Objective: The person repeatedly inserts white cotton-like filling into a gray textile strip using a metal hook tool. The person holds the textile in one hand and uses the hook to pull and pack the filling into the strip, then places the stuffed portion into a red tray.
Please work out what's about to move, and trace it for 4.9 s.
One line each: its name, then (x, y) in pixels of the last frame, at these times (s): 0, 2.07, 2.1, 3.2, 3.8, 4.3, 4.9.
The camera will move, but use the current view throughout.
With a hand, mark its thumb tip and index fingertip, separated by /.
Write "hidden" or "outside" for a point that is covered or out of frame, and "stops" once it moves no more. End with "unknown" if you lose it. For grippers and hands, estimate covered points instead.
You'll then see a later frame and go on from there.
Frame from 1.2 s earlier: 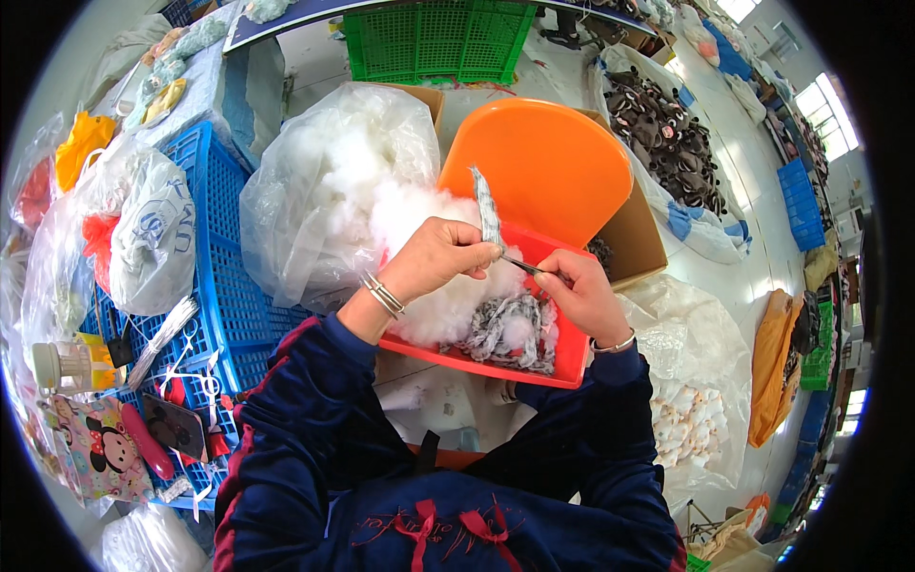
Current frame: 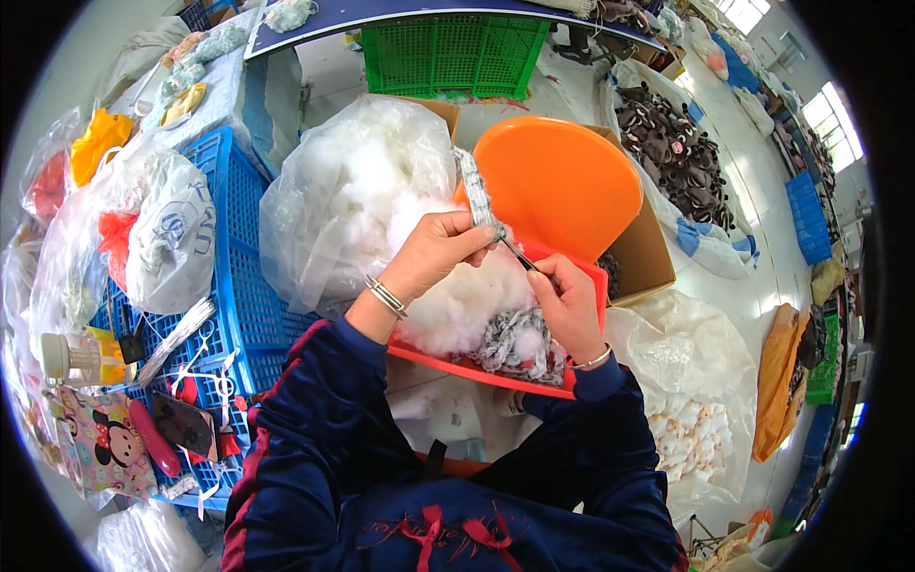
gray patterned fabric strip: (478, 197) (498, 194) (499, 192) (498, 192) (502, 195) (503, 188) (492, 206)
left hand: (490, 230)/(494, 242) (503, 220)/(508, 233) (503, 220)/(508, 235) (511, 225)/(507, 246) (510, 225)/(521, 241) (498, 210)/(524, 231) (509, 229)/(515, 255)
right hand: (532, 278)/(534, 280) (535, 270)/(535, 274) (536, 271)/(536, 275) (533, 273)/(537, 273) (528, 275)/(526, 287) (523, 274)/(522, 280) (514, 268)/(505, 277)

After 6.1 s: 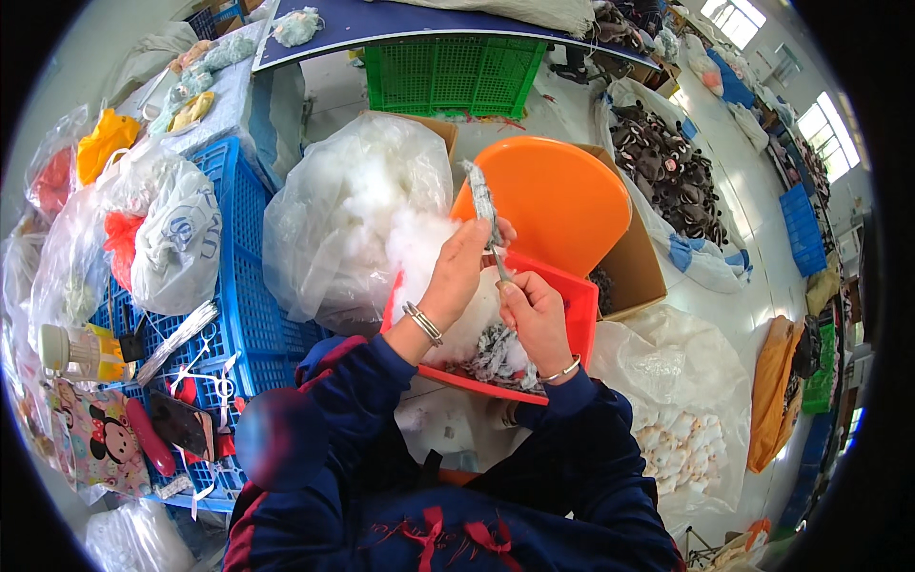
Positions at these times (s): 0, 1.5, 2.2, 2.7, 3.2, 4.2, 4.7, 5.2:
gray patterned fabric strip: (483, 204) (486, 219) (481, 225) (479, 228) (485, 224) (481, 234) (439, 203) (518, 275)
metal tweezers: (502, 269) (497, 272) (492, 277) (502, 278) (507, 283) (514, 280) (531, 282) (546, 284)
left hand: (484, 221)/(505, 234) (487, 238)/(489, 261) (483, 245)/(495, 252) (485, 247)/(493, 257) (492, 250)/(505, 253) (495, 257)/(488, 274) (462, 219)/(457, 235) (520, 302)/(524, 304)
right hand: (507, 285)/(504, 294) (502, 287)/(502, 297) (496, 291)/(494, 302) (506, 285)/(509, 292) (507, 285)/(504, 295) (514, 292)/(517, 301) (526, 341)/(534, 323) (536, 303)/(530, 314)

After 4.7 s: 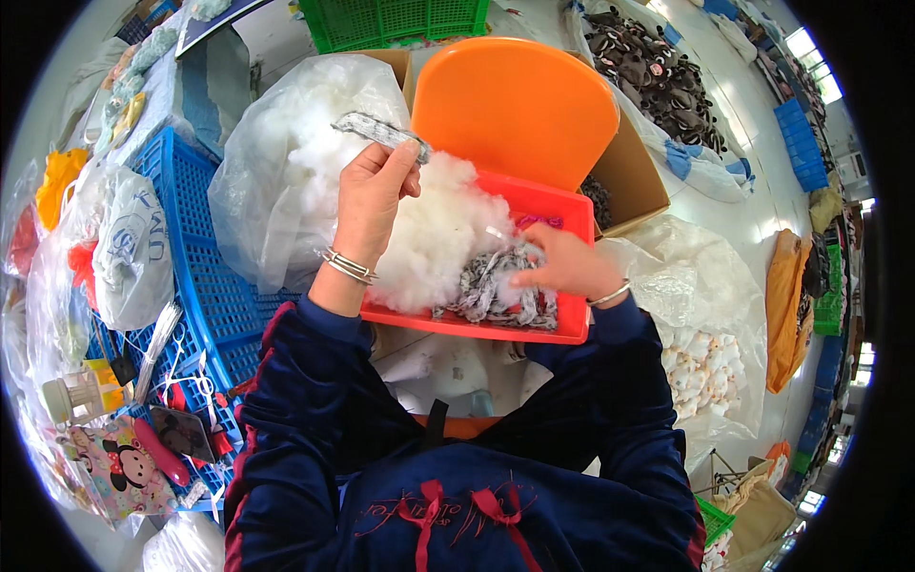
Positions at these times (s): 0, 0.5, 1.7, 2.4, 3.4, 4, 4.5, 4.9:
gray patterned fabric strip: (382, 133) (491, 199) (443, 161) (415, 146) (411, 153) (401, 148) (426, 167) (447, 173)
metal tweezers: (509, 205) (528, 205) (513, 198) (502, 204) (496, 204) (502, 199) stops
left hand: (412, 145)/(410, 165) (498, 230)/(505, 231) (462, 186)/(462, 197) (446, 169)/(442, 191) (448, 171)/(445, 191) (438, 164)/(439, 184) (451, 171)/(446, 200) (465, 183)/(466, 196)
right hand: (516, 272)/(524, 250) (519, 228)/(515, 242) (531, 211)/(535, 205) (515, 215)/(521, 214) (510, 216)/(516, 216) (516, 210)/(521, 202) (503, 214)/(508, 214) (501, 215)/(503, 212)

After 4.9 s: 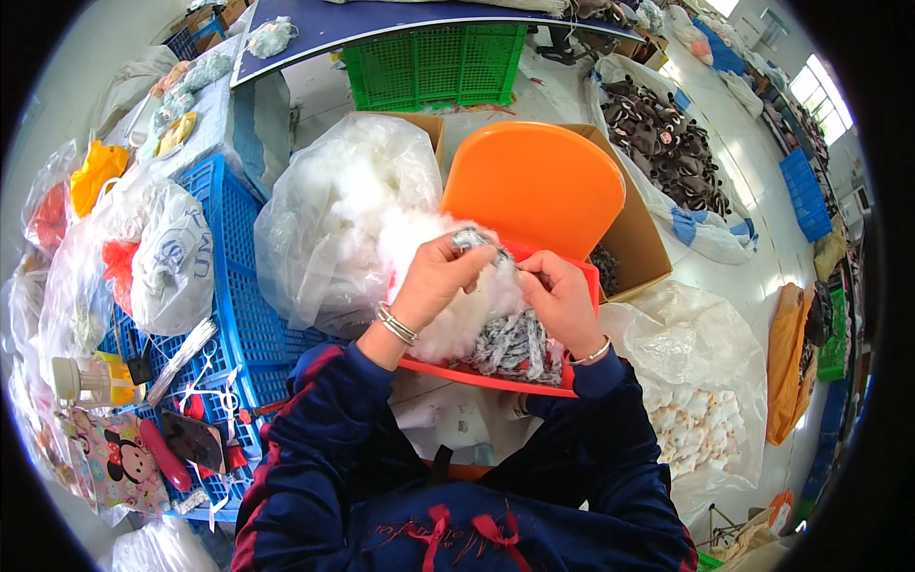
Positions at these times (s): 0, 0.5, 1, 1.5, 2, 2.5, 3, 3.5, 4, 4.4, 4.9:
gray patterned fabric strip: (475, 240) (487, 259) (500, 276) (508, 291) (541, 270) (656, 228) hidden hidden hidden hidden hidden
metal tweezers: (522, 270) (520, 277) (564, 233) (557, 238) (599, 225) (716, 243) (554, 272) (533, 293) (546, 284) (552, 271) (561, 254)
gray patterned fabric strip: hidden hidden hidden hidden hidden hidden hidden hidden (537, 325) (533, 302) (520, 268)
left hand: (490, 250)/(489, 261) (500, 265)/(498, 274) (506, 279)/(513, 285) (519, 282)/(516, 309) (522, 282)/(536, 300) (492, 272)/(502, 277) (478, 255)/(489, 259) (478, 249)/(488, 255) (485, 264)/(490, 265) (513, 307)/(508, 314) (500, 281)/(498, 304)
right hand: (518, 279)/(519, 276) (517, 287)/(518, 288) (537, 260)/(533, 259) (538, 259)/(535, 264) (574, 241)/(571, 247) (691, 230)/(686, 231) (557, 285)/(560, 286) (527, 320)/(532, 313) (549, 315)/(554, 312) (548, 285)/(551, 287) (542, 285)/(537, 272)

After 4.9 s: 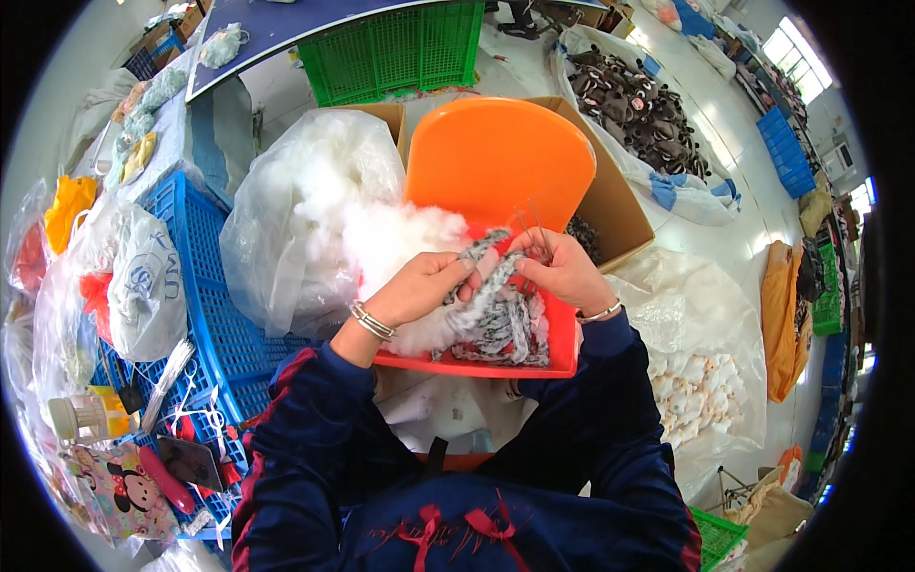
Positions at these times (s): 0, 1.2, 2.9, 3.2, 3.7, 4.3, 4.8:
metal tweezers: (533, 232) (555, 213) (475, 243) (478, 245) (480, 250) (467, 254) (465, 248)
gray patterned fabric strip: (493, 250) (477, 232) (432, 200) (436, 198) (438, 186) (445, 207) (440, 196)
left hand: (471, 266)/(472, 290) (428, 228)/(431, 242) (433, 222)/(446, 230) (435, 224)/(449, 229) (438, 228)/(442, 242) (446, 227)/(452, 242) (447, 225)/(460, 234)
right hand: (517, 266)/(510, 253) (529, 235)/(530, 243) (493, 262)/(490, 257) (493, 263)/(495, 260) (497, 266)/(501, 261) (476, 270)/(477, 275) (471, 262)/(472, 269)

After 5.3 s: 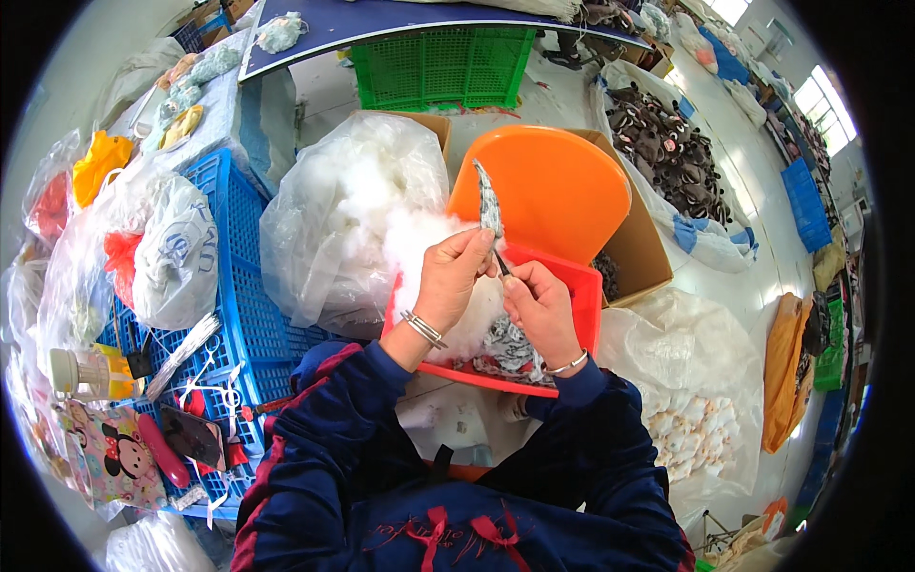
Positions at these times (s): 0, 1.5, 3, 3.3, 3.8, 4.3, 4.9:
metal tweezers: (502, 266) (530, 249) (582, 245) (556, 242) (546, 262) (550, 263) (541, 274)
gray patterned fabric strip: (489, 206) (407, 192) (474, 239) (486, 235) (461, 222) (465, 223) (483, 233)
clump of white cotton filling: (457, 303) (452, 290) (498, 299) (481, 302) (476, 300) (478, 299) (475, 306)
left hand: (487, 234)/(496, 251) (433, 209)/(432, 226) (485, 275)/(482, 275) (505, 265)/(504, 275) (479, 239)/(488, 250) (476, 239)/(486, 247) (495, 254)/(502, 267)
right hand: (508, 282)/(507, 289) (514, 278)/(529, 266) (563, 274)/(553, 262) (530, 278)/(529, 262) (535, 296)/(525, 283) (536, 296)/(526, 280) (528, 303)/(517, 286)

